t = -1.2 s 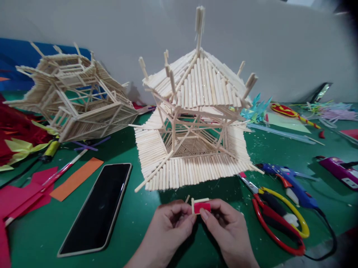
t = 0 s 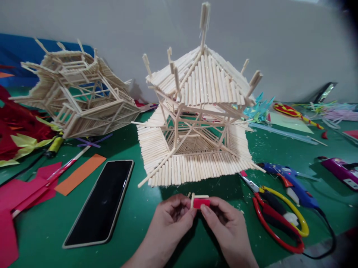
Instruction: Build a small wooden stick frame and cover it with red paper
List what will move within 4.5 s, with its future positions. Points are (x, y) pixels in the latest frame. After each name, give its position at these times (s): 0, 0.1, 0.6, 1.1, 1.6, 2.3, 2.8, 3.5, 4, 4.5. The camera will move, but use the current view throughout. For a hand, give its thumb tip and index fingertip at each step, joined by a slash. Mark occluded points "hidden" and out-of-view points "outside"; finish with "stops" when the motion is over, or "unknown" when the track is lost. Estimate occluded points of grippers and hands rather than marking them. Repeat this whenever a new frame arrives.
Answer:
left hand: (200, 207)/(196, 212) (201, 207)/(196, 212) (201, 209)/(200, 215) (201, 211)/(200, 218) (201, 210)/(197, 218) (200, 210)/(201, 217) (201, 208)/(198, 212) (197, 204)/(196, 211) (199, 208)/(197, 213) (201, 209)/(200, 212)
right hand: (202, 206)/(196, 205) (203, 206)/(198, 203) (203, 204)/(203, 209) (204, 202)/(203, 208) (204, 202)/(201, 202) (201, 206)/(200, 211) (199, 201)/(197, 204) (203, 198)/(203, 189) (202, 213)/(202, 210) (201, 209)/(204, 211)

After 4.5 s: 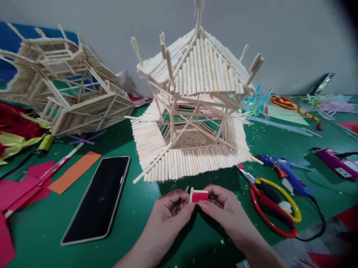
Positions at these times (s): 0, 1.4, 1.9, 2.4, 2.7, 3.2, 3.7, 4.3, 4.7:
left hand: (198, 202)/(198, 205) (196, 203)/(198, 210) (197, 203)/(197, 210) (196, 202)/(198, 211) (196, 203)/(198, 211) (197, 202)/(196, 211) stops
right hand: (198, 203)/(202, 204) (202, 200)/(202, 201) (202, 197)/(201, 200) (202, 198)/(203, 200) (202, 197)/(198, 198) (203, 198)/(194, 194) (202, 197)/(199, 202) (200, 195)/(200, 204) (201, 194)/(197, 199)

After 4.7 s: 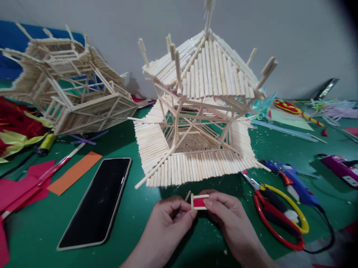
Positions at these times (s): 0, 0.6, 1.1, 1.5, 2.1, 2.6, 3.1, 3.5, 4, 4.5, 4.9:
small wooden stick frame with red paper: (200, 203) (199, 200) (199, 199) (199, 198) (198, 196) (198, 195) (197, 195) (200, 195) (203, 199) (203, 202) (208, 207)
left hand: (198, 209)/(198, 218) (197, 206)/(189, 213) (197, 202)/(194, 206) (197, 203)/(190, 208) (194, 200)/(193, 207) (194, 199)/(190, 202) (193, 197)/(189, 199) (197, 200)/(197, 200) (191, 214)/(204, 200) (205, 206)/(210, 204) (207, 211)/(209, 209)
right hand: (204, 200)/(200, 206) (202, 202)/(196, 203) (197, 201)/(195, 202) (195, 200)/(195, 200) (196, 195)/(194, 195) (195, 196)/(194, 196) (196, 195)/(195, 198) (197, 194)/(195, 198) (209, 199)/(204, 209) (209, 203)/(209, 188) (205, 202)/(206, 206)

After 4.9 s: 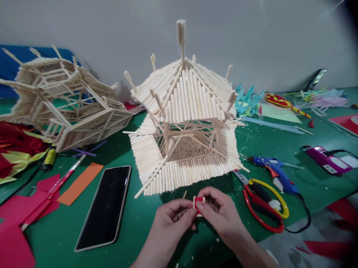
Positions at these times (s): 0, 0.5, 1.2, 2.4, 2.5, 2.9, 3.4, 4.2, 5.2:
small wooden stick frame with red paper: (199, 206) (198, 206) (197, 206) (197, 205) (198, 205) (197, 205) (197, 204) (197, 204) (196, 199)
left hand: (198, 210)/(200, 208) (198, 207)/(198, 208) (197, 207)/(198, 207) (198, 208)/(198, 209) (199, 208)/(199, 209) (198, 209)/(198, 209) (198, 207)/(197, 207) (198, 207)/(198, 207) (197, 203)/(197, 201)
right hand: (197, 202)/(198, 205) (196, 202)/(197, 204) (195, 202)/(195, 205) (195, 202)/(195, 203) (195, 201)/(195, 202) (195, 201)/(194, 202) (195, 200)/(194, 200) (197, 198)/(194, 198) (199, 196)/(199, 199)

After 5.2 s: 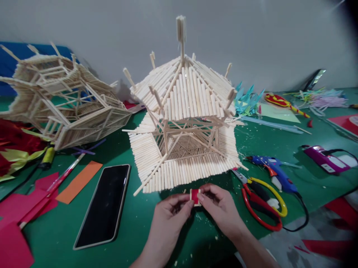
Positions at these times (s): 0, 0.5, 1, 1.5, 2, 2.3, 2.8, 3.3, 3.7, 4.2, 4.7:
left hand: (196, 201)/(196, 199) (192, 204)/(196, 199) (186, 215)/(195, 205) (184, 205)/(187, 197) (189, 194)/(188, 197) (189, 195)/(191, 197) (193, 201)/(195, 205) (192, 202)/(195, 208) (191, 201)/(193, 209) stops
right hand: (198, 194)/(198, 197) (201, 195)/(199, 195) (203, 195)/(204, 205) (203, 195)/(206, 203) (199, 195)/(198, 198) (192, 192)/(192, 195) (190, 195)/(192, 195) (189, 195)/(189, 195) (189, 195)/(190, 194) (188, 194)/(188, 195) (187, 193)/(188, 200)

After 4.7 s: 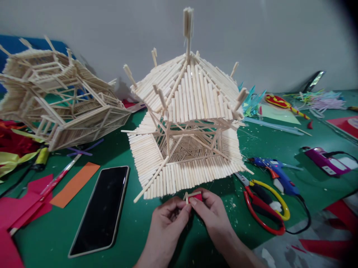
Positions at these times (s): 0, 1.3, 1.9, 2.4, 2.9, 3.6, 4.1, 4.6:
small wooden stick frame with red paper: (194, 199) (203, 201) (202, 205) (203, 203) (202, 203) (202, 205) (201, 207) (204, 203)
left hand: (193, 206)/(194, 213) (194, 201)/(198, 212) (199, 203)/(201, 211) (198, 203)/(199, 214) (200, 207)/(200, 209) (200, 204)/(199, 202) (199, 202)/(198, 202) (192, 198)/(198, 215)
right hand: (190, 198)/(190, 205) (205, 194)/(204, 200) (204, 198)/(203, 204) (204, 196)/(202, 201) (205, 195)/(203, 202) (206, 200)/(201, 202) (204, 202)/(200, 205) (206, 194)/(203, 201)

